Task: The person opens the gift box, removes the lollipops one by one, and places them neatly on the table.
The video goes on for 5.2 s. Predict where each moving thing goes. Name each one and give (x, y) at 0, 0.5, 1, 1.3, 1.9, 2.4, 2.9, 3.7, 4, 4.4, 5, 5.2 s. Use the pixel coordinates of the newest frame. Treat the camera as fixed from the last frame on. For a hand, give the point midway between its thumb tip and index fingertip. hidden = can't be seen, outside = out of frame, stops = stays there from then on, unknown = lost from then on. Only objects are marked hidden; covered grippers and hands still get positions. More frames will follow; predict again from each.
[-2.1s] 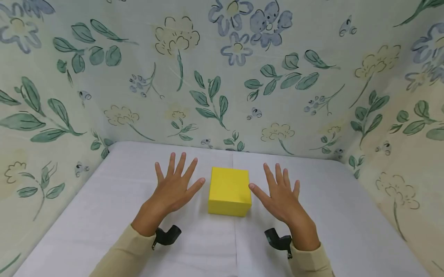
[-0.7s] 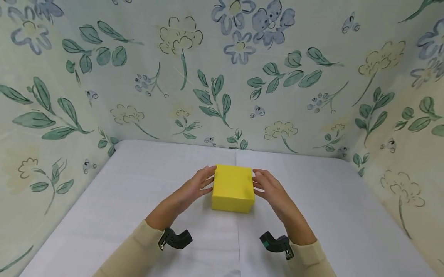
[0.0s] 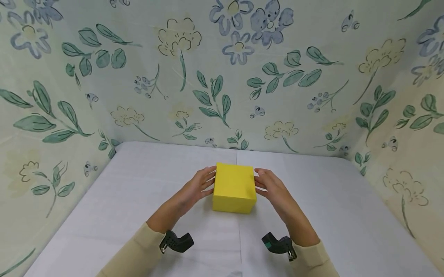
yellow box lid: (234, 182) (230, 176) (205, 166) (194, 167) (183, 169) (177, 173) (172, 170) (168, 180) stops
left hand: (217, 166) (209, 159) (188, 151) (179, 151) (164, 155) (156, 160) (153, 166) (145, 182) (143, 186) (144, 187) (143, 185) (145, 180)
right hand: (258, 171) (258, 165) (234, 153) (223, 152) (207, 155) (199, 164) (193, 171) (185, 186) (183, 189) (182, 191) (183, 187) (184, 184)

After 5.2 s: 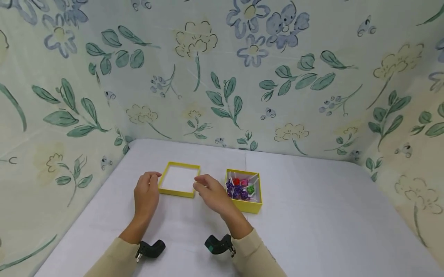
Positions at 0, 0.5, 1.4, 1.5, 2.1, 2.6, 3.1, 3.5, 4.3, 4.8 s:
green lollipop: (251, 190) (251, 190) (251, 190) (251, 190) (251, 190) (251, 190) (251, 190) (254, 189) (254, 187) (257, 183)
left hand: (159, 176) (199, 170) (230, 170) stops
right hand: (197, 181) (219, 173) (256, 167) (257, 168) (261, 172) (262, 178) (260, 181) (261, 180) (267, 178) (275, 175)

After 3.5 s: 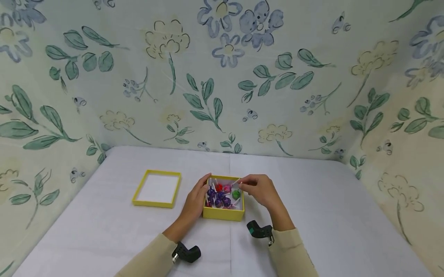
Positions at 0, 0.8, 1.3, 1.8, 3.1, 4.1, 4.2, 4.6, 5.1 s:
green lollipop: (236, 195) (236, 192) (238, 188) (245, 183) (252, 186) (252, 189) stops
right hand: (242, 185) (248, 183) (257, 179) (265, 177) (271, 183) (272, 187) stops

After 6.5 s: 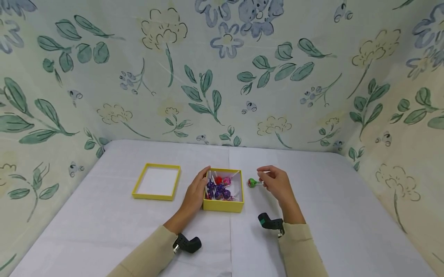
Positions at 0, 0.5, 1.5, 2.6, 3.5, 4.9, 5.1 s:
pink lollipop: (227, 182) (227, 182) (227, 182) (226, 183) (231, 179) (252, 178) (252, 182)
right hand: (261, 171) (251, 172) (241, 175) (240, 180) (247, 171) (273, 174) (272, 177)

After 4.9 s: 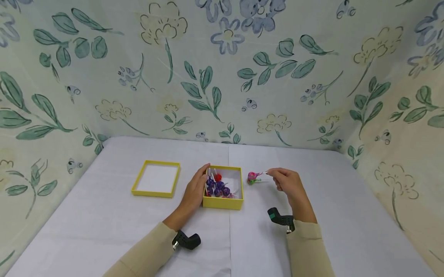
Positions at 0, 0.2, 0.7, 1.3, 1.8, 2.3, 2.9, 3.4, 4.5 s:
pink lollipop: (252, 176) (251, 180) (251, 185) (253, 189) (252, 187) (253, 185) stops
right hand: (273, 172) (272, 175) (270, 181) (273, 187) (273, 188) (274, 187) (274, 187) (274, 185) (277, 182)

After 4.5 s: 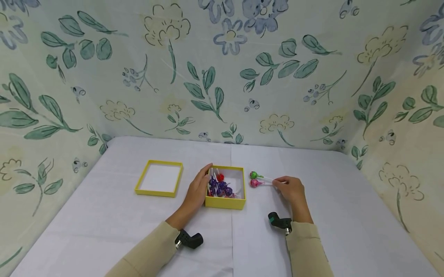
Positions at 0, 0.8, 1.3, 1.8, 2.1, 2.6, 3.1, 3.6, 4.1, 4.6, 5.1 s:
right hand: (280, 182) (276, 170) (262, 169) (247, 174) (243, 176) (236, 180) (232, 185) (231, 185) (232, 186) (234, 184) (241, 179)

